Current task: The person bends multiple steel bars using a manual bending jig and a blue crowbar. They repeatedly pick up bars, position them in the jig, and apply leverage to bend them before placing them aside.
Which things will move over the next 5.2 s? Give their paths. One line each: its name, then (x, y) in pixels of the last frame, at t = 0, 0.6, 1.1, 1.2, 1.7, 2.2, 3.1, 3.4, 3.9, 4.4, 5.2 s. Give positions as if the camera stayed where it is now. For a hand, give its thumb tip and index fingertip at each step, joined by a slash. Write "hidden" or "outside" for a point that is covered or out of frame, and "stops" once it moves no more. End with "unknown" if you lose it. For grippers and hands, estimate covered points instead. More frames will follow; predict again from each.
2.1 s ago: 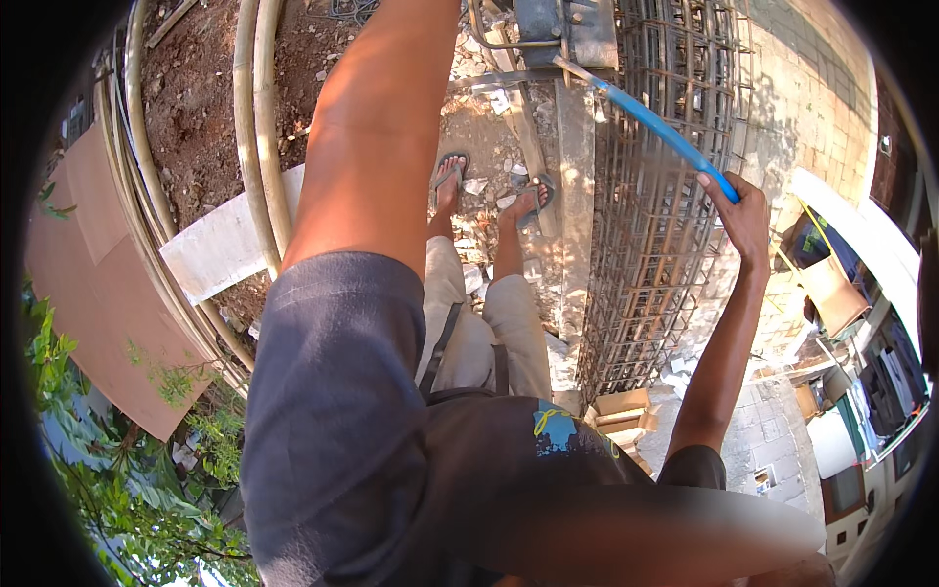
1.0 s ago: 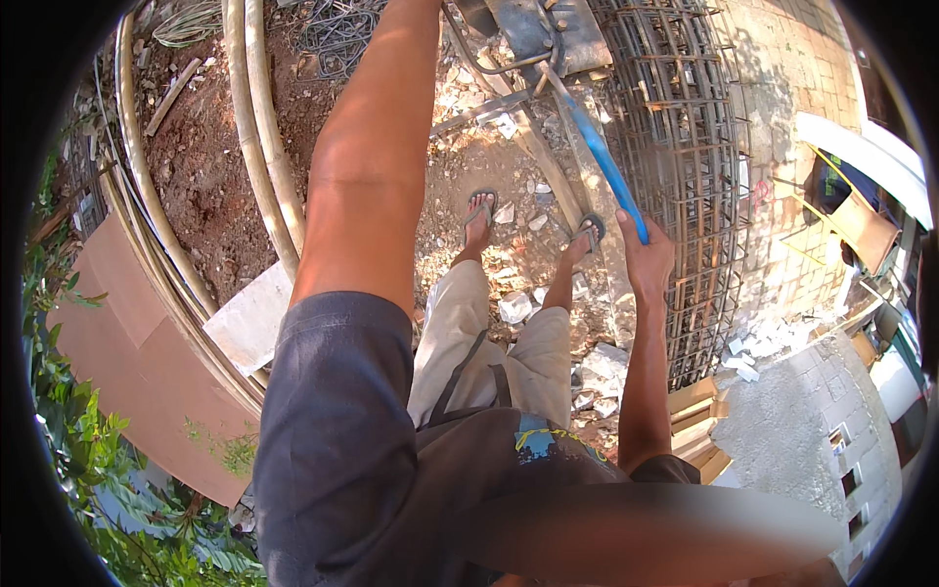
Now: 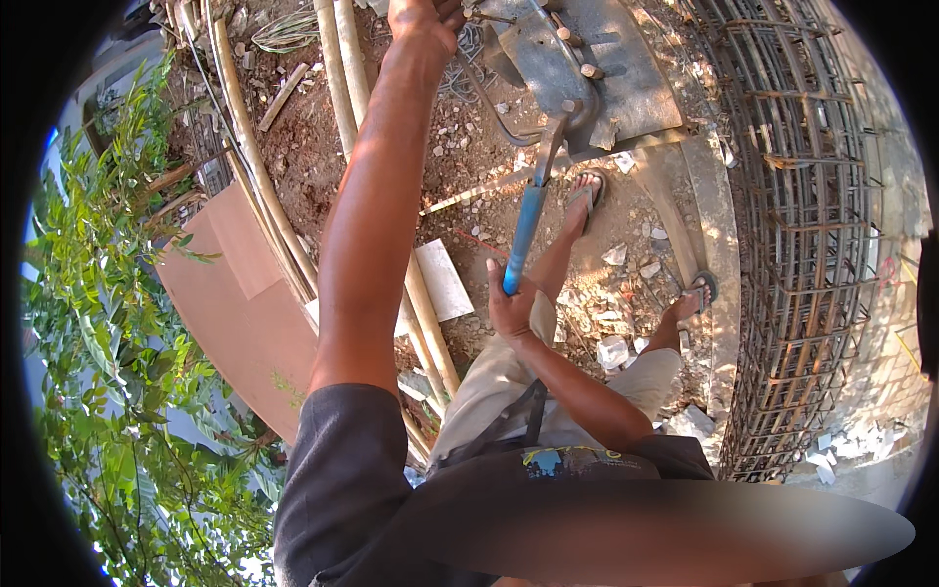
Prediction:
blue-handled bending crowbar: (531, 203) (710, 346) (670, 316) (669, 328) (676, 362) (705, 367) (741, 385) (714, 383) (741, 384) (778, 203) (795, 176)
steel bar: (525, 76) (273, 37) hidden hidden hidden hidden hidden hidden hidden hidden hidden
steel bar: hidden hidden outside outside outside (620, 47) (650, 78) (654, 64) (638, 73) (626, 108) (626, 103)
left hand: outside (246, 63)/(282, 56) outside outside outside (708, 263)/(702, 231) (716, 291)/(703, 249) (723, 290)/(706, 243) (709, 295)/(700, 276) (694, 302)/(685, 298) (695, 297)/(691, 304)
right hand: (493, 269)/(500, 291) (667, 371)/(659, 395) (628, 372)/(632, 395) (625, 378)/(630, 403) (634, 409)/(642, 423) (682, 396)/(696, 409) (720, 419)/(730, 434) (687, 426)/(701, 438) (719, 417)/(731, 428) (807, 293)/(816, 312) (815, 223)/(831, 196)

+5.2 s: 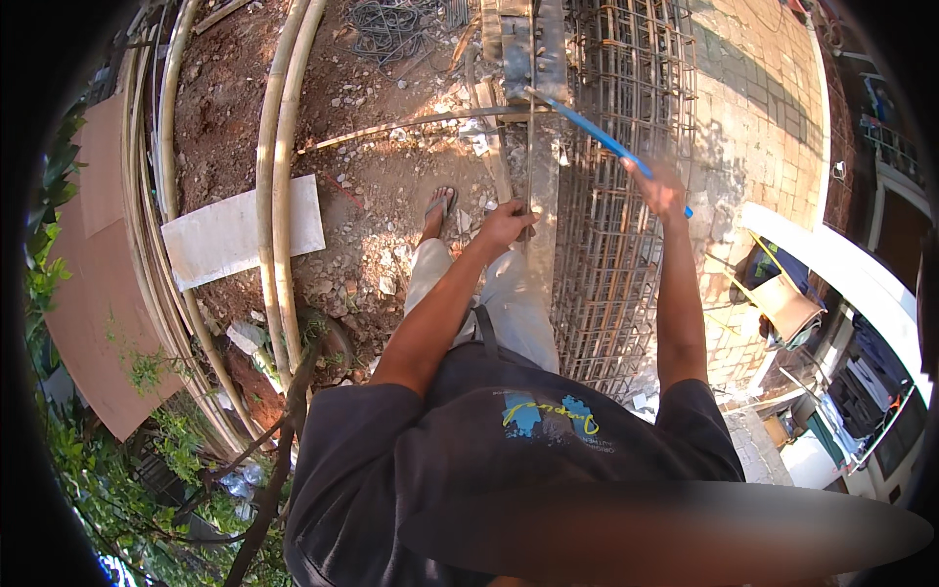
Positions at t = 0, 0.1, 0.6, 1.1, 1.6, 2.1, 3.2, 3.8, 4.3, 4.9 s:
blue-handled bending crowbar: (613, 145) (615, 147) (539, 179) (535, 165) (536, 166) (530, 181) (504, 186) (605, 210) (602, 243) (581, 226)
steel bar: (531, 91) (531, 93) (534, 89) (527, 88) (513, 92) (512, 95) (522, 89) outside (524, 35) (531, 45)
left hand: (539, 211)/(534, 218) (532, 196)/(536, 217) (451, 154)/(434, 180) (442, 158)/(428, 180) (433, 160)/(423, 177) (428, 160)/(417, 174) (420, 105)/(404, 98) (292, 84)/(276, 75) (437, 52)/(422, 49) (441, 45)/(424, 45)
right hand: (622, 163)/(635, 162) (621, 164)/(635, 174) (541, 192)/(547, 225) (532, 215)/(539, 236) (535, 220)/(543, 234) (517, 231)/(524, 248) (465, 225)/(470, 249) (546, 232)/(547, 252) (554, 252)/(548, 269) (521, 243)/(517, 263)

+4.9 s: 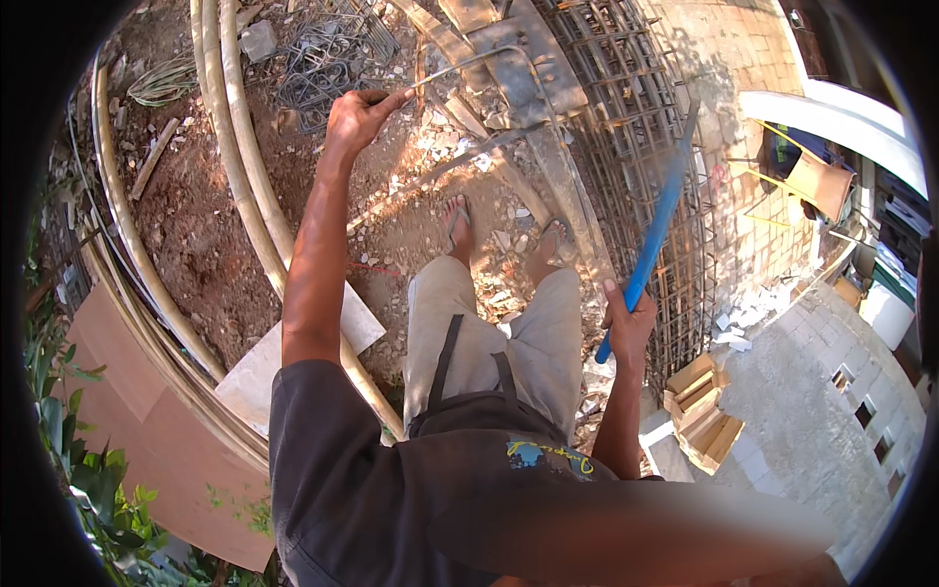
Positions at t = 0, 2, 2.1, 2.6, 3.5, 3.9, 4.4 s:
blue-handled bending crowbar: (656, 235) (591, 190) (580, 199) (586, 181) (535, 217) (547, 214) (545, 222)
steel bar: (506, 50) (534, 87) (534, 90) (531, 72) (539, 69) (515, 60) (500, 64)
left hand: (411, 95)/(387, 101) (541, 198)/(545, 215) (520, 199)/(515, 211) (501, 187)/(488, 213) (453, 154)/(433, 158) (455, 108)/(427, 73) (430, 93)/(419, 60)
right hand: (607, 278)/(610, 296) (622, 195)/(642, 204) (594, 222)/(610, 229) (601, 233)/(613, 248) (494, 285)/(505, 304) (500, 275)/(510, 296) (486, 277)/(491, 296)

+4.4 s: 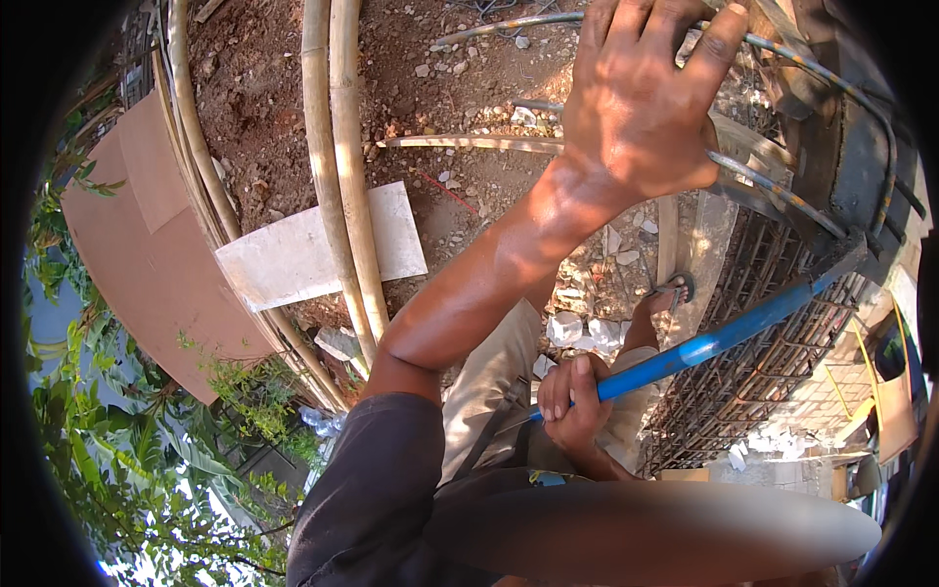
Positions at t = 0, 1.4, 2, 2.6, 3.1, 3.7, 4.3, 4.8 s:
blue-handled bending crowbar: (704, 346) (788, 396) (828, 309) (847, 298) (834, 267) (797, 310) (789, 312) (740, 288)
steel bar: (886, 147) (820, 54) (786, 80) (765, 62) (783, 50) (803, 77) (776, 85) (772, 87)
right hand: (583, 359)/(573, 387) (675, 481)/(671, 489) (833, 394)/(828, 399) (857, 354)/(860, 360) (853, 347)/(854, 355) (776, 401)/(769, 404) (771, 406)/(762, 416) (712, 412)/(716, 430)

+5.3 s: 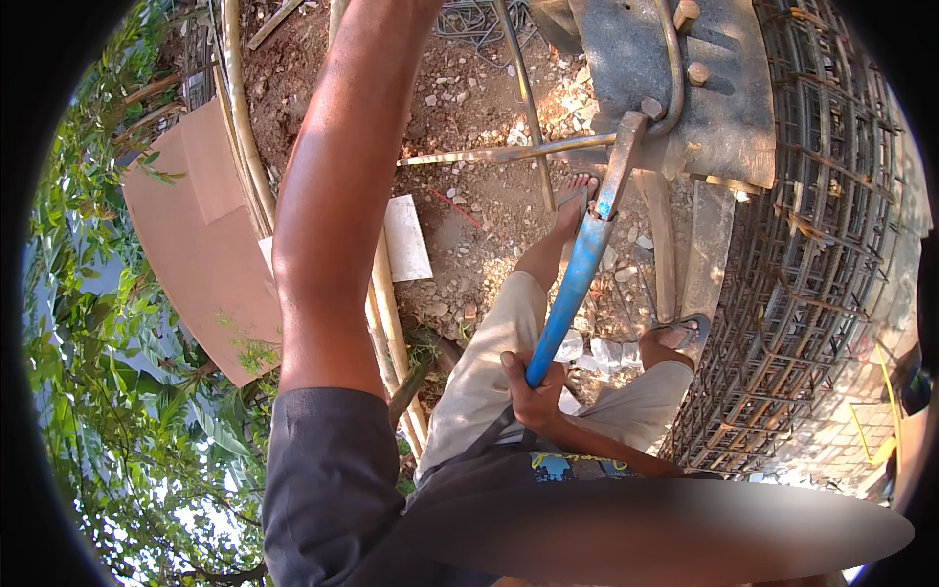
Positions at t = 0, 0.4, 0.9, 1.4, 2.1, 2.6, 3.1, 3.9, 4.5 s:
blue-handled bending crowbar: (587, 252) (554, 227) (573, 222) (742, 295) (857, 189) (821, 172) (764, 311) (802, 257) (724, 288)
steel bar: (668, 51) (620, 1) (628, 16) outside (561, 91) (567, 79) (570, 68) (559, 52) (592, 44)
left hand: outside outside outside outside (418, 88)/(464, 71) (521, 33)/(498, 48) (505, 28)/(486, 40) (495, 7)/(468, 31) (526, 5)/(498, 17)
right hand: (502, 353)/(516, 385) (491, 317)/(500, 349) (496, 301)/(506, 333) (611, 349)/(611, 355) (734, 194)/(744, 194) (711, 207)/(719, 215) (766, 414)/(764, 426) (834, 362)/(836, 372) (698, 383)/(700, 400)

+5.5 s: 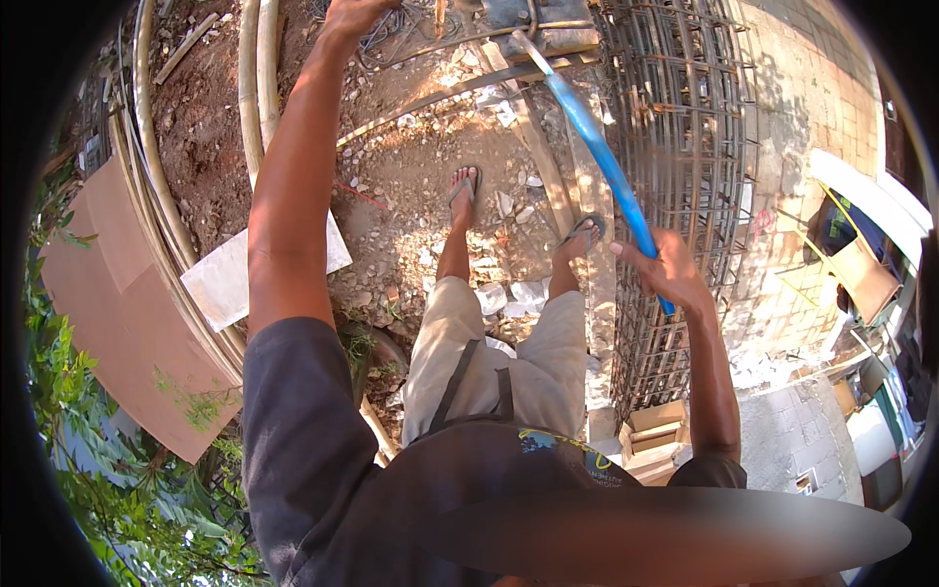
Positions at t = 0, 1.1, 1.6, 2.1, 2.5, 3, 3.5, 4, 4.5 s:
blue-handled bending crowbar: (606, 164) (392, 173) (508, 153) (664, 175) (586, 232) (605, 157) (649, 131) (648, 107) (650, 134)
steel bar: (455, 23) (416, 33) (448, 35) outside outside outside outside (490, 8) (499, 19)
left hand: outside/(388, 11) outside/(358, 18) (399, 12)/(382, 35) outside outside outside outside outside outside
right hand: (613, 248)/(631, 264) (375, 210)/(386, 238) (478, 220)/(485, 233) (591, 193)/(579, 208) (534, 246)/(525, 263) (558, 241)/(562, 259) (697, 193)/(719, 215) (708, 154)/(737, 178) (664, 174)/(691, 208)

